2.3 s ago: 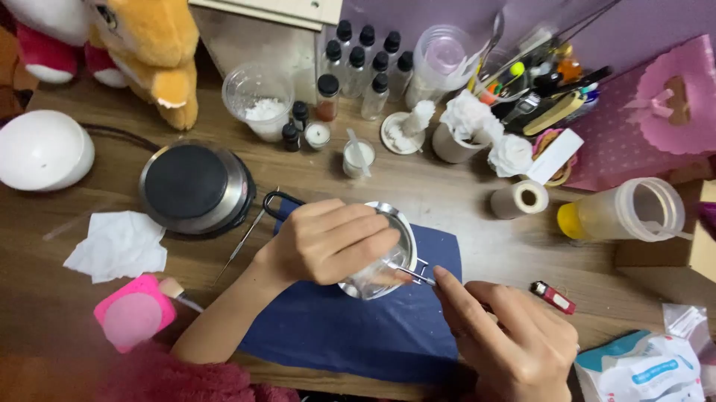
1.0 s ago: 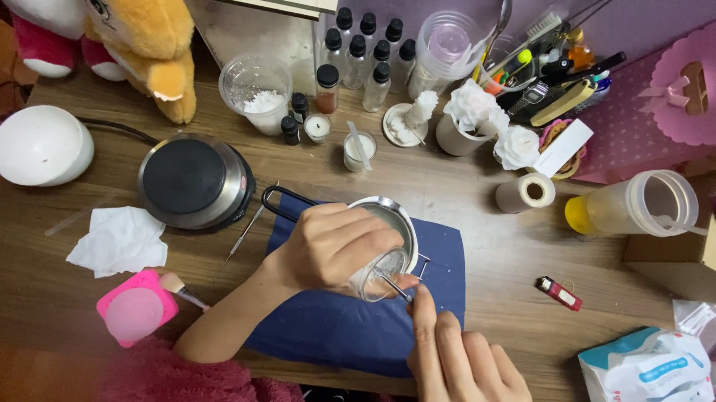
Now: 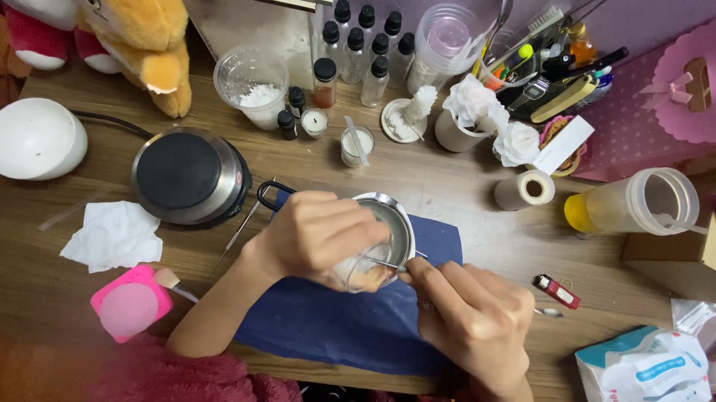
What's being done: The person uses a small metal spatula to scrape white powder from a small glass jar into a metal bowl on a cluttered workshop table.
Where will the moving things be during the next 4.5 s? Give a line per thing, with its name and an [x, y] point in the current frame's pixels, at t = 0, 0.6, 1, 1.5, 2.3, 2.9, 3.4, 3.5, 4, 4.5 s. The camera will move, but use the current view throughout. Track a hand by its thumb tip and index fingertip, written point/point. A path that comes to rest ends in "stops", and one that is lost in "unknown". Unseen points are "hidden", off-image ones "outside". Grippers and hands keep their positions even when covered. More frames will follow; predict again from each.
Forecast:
small glass jar with white powder: [361, 266] [365, 259] [361, 267] [364, 269] [372, 257] [384, 271] [392, 265] [394, 265] [398, 264] [378, 262]
small metal spatula: [396, 267] [398, 270] [393, 281] [391, 285] [390, 285] [395, 289] [398, 280] [399, 280] [401, 276] [396, 261]
left hand: [389, 270]/[379, 236] [393, 265]/[381, 230] [387, 285]/[383, 231] [401, 273]/[381, 233] [409, 250]/[378, 226] [423, 263]/[397, 240] [416, 233]/[404, 231] [416, 231]/[406, 232] [414, 234]/[410, 235] [397, 229]/[391, 234]
right hand: [417, 262]/[416, 269] [417, 272]/[414, 265] [417, 287]/[412, 270] [417, 294]/[409, 272] [408, 299]/[410, 279] [410, 317]/[418, 287] [405, 295]/[417, 290] [406, 294]/[417, 291] [405, 289]/[418, 286] [402, 266]/[414, 275]

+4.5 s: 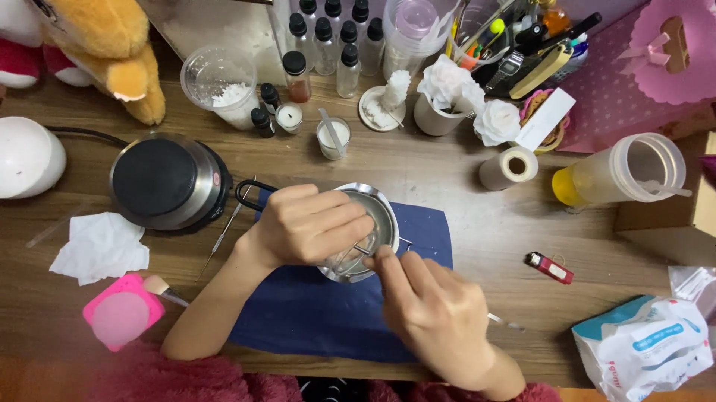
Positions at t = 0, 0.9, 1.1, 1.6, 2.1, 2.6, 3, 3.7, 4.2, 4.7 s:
small glass jar with white powder: [347, 255] [343, 259] [349, 261] [342, 265] [340, 267] [347, 275] [348, 257] [353, 238] stops
small metal spatula: [368, 252] [380, 258] [379, 256] [371, 257] [381, 267] [376, 257] [372, 245] [402, 229] [392, 243] [393, 241]
left hand: [361, 220]/[360, 225] [372, 252]/[360, 234] [373, 253]/[366, 235] [368, 265]/[360, 241] [360, 266]/[355, 246] [359, 276]/[339, 256] [354, 266]/[357, 248] [364, 263]/[367, 189] [343, 259]/[352, 214] [353, 263]/[348, 224]
right hand: [374, 256]/[388, 265] [392, 263]/[398, 252] [395, 257]/[395, 249] [392, 260]/[382, 249] [396, 273]/[400, 254] [375, 255]/[400, 268] [384, 240]/[398, 248] [419, 239]/[424, 238] [432, 252]/[416, 256] [412, 241]/[426, 257]

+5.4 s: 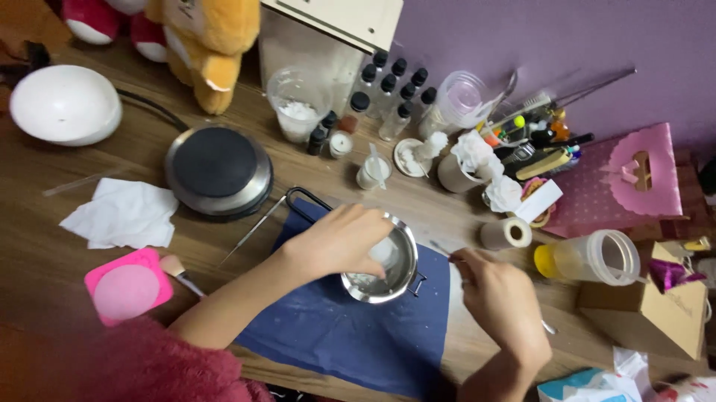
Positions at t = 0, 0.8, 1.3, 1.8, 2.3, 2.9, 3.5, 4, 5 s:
small glass jar with white powder: [375, 252] [383, 248] [406, 289] [451, 301] [443, 295] [402, 274] [405, 250] [402, 266] [388, 298]
small metal spatula: [447, 255] [443, 353] [416, 330] [458, 353] [449, 326] [437, 316] [450, 287] [452, 300] [426, 312]
left hand: [380, 278]/[377, 239] [390, 198]/[396, 216] [420, 236]/[421, 263] [418, 253]/[399, 251] [435, 334]/[475, 256] [400, 304]/[422, 268] [422, 296]/[418, 230] [427, 302]/[428, 254] [400, 333]/[400, 293]
right hand: [460, 266]/[455, 262] [434, 294]/[436, 296] [401, 302]/[411, 269] [436, 318]/[470, 285] [407, 310]/[451, 259] [426, 326]/[431, 293] [468, 293]/[463, 284] [470, 313]/[474, 293] [436, 312]/[449, 310]

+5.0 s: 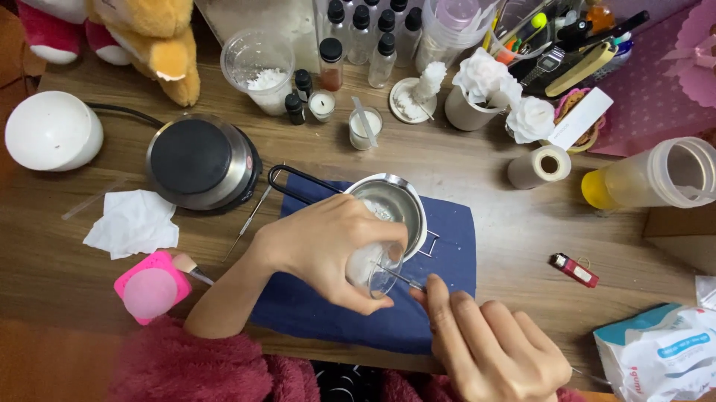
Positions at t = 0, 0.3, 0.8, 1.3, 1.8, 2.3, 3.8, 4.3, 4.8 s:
small glass jar with white powder: [373, 268] [371, 271] [367, 276] [363, 269] [370, 245] [367, 216] [366, 245] [361, 255] [367, 262]
small metal spatula: [408, 281] [403, 281] [397, 278] [391, 263] [394, 242] [395, 232] [403, 251] [401, 270] [396, 271]
left hand: [390, 305]/[387, 261] [384, 309]/[386, 264] [379, 318]/[383, 273] [375, 304]/[381, 267] [399, 258]/[392, 222] [399, 196]/[386, 188] [384, 266]/[381, 228] [375, 282]/[368, 241] [376, 290]/[370, 249]
right hand: [420, 280]/[436, 276] [414, 282]/[431, 287] [404, 283]/[425, 284] [397, 264]/[409, 259] [411, 240]/[432, 262] [411, 235]/[413, 247] [430, 257]/[425, 253] [414, 273]/[422, 265] [408, 276]/[416, 268]

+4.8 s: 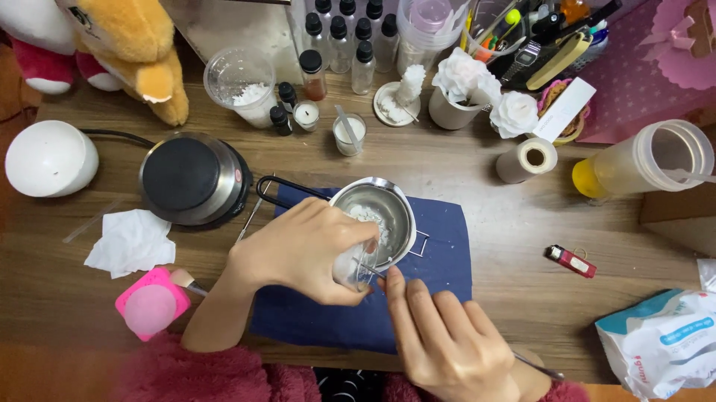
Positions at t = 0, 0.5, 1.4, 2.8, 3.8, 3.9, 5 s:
small glass jar with white powder: [354, 267] [346, 278] [344, 272] [341, 240] [340, 275] [338, 276] [334, 265]
small metal spatula: [376, 274] [368, 283] [361, 262] [431, 260] [430, 237] [436, 233] [426, 245]
left hand: [363, 294]/[355, 253] [350, 311]/[361, 273] [360, 287]/[367, 258] [372, 258]/[363, 227] [373, 293]/[395, 247] [373, 293]/[392, 248] [373, 293]/[383, 234]
right hand: [388, 278]/[394, 269] [380, 293]/[384, 275] [396, 287]/[375, 255] [415, 262]/[449, 261] [422, 238]/[462, 246] [427, 234]/[464, 242] [389, 246]/[459, 258]

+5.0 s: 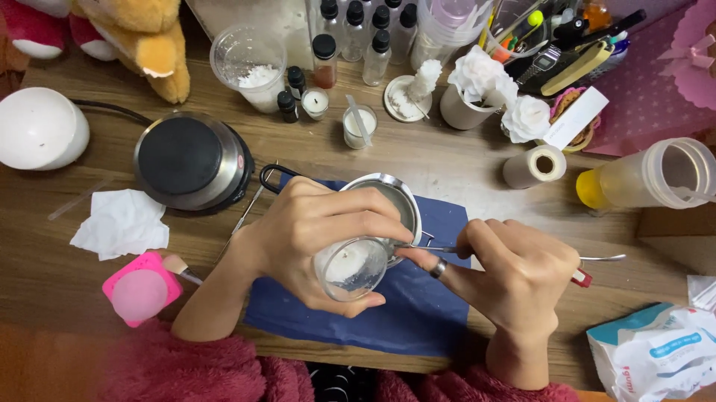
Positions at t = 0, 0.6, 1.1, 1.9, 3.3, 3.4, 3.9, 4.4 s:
small glass jar with white powder: [351, 267] [368, 259] [364, 261] [382, 253] [362, 251] [364, 250] [368, 247] [366, 242]
small metal spatula: [441, 249] [441, 208] [427, 278] [434, 290] [399, 281] [396, 279] [392, 274] [387, 267]
left hand: [390, 297]/[404, 237] [382, 314]/[407, 236] [381, 329]/[388, 238] [376, 311]/[411, 221] [371, 211]/[394, 232] [371, 211]/[394, 232] [372, 208]/[394, 227] [346, 205]/[381, 213]
right hand: [402, 248]/[474, 264] [465, 218]/[451, 206] [447, 278]/[450, 259] [464, 284]/[456, 266] [420, 286]/[423, 269] [418, 281]/[422, 271] [416, 282]/[417, 271] [409, 278]/[410, 260]

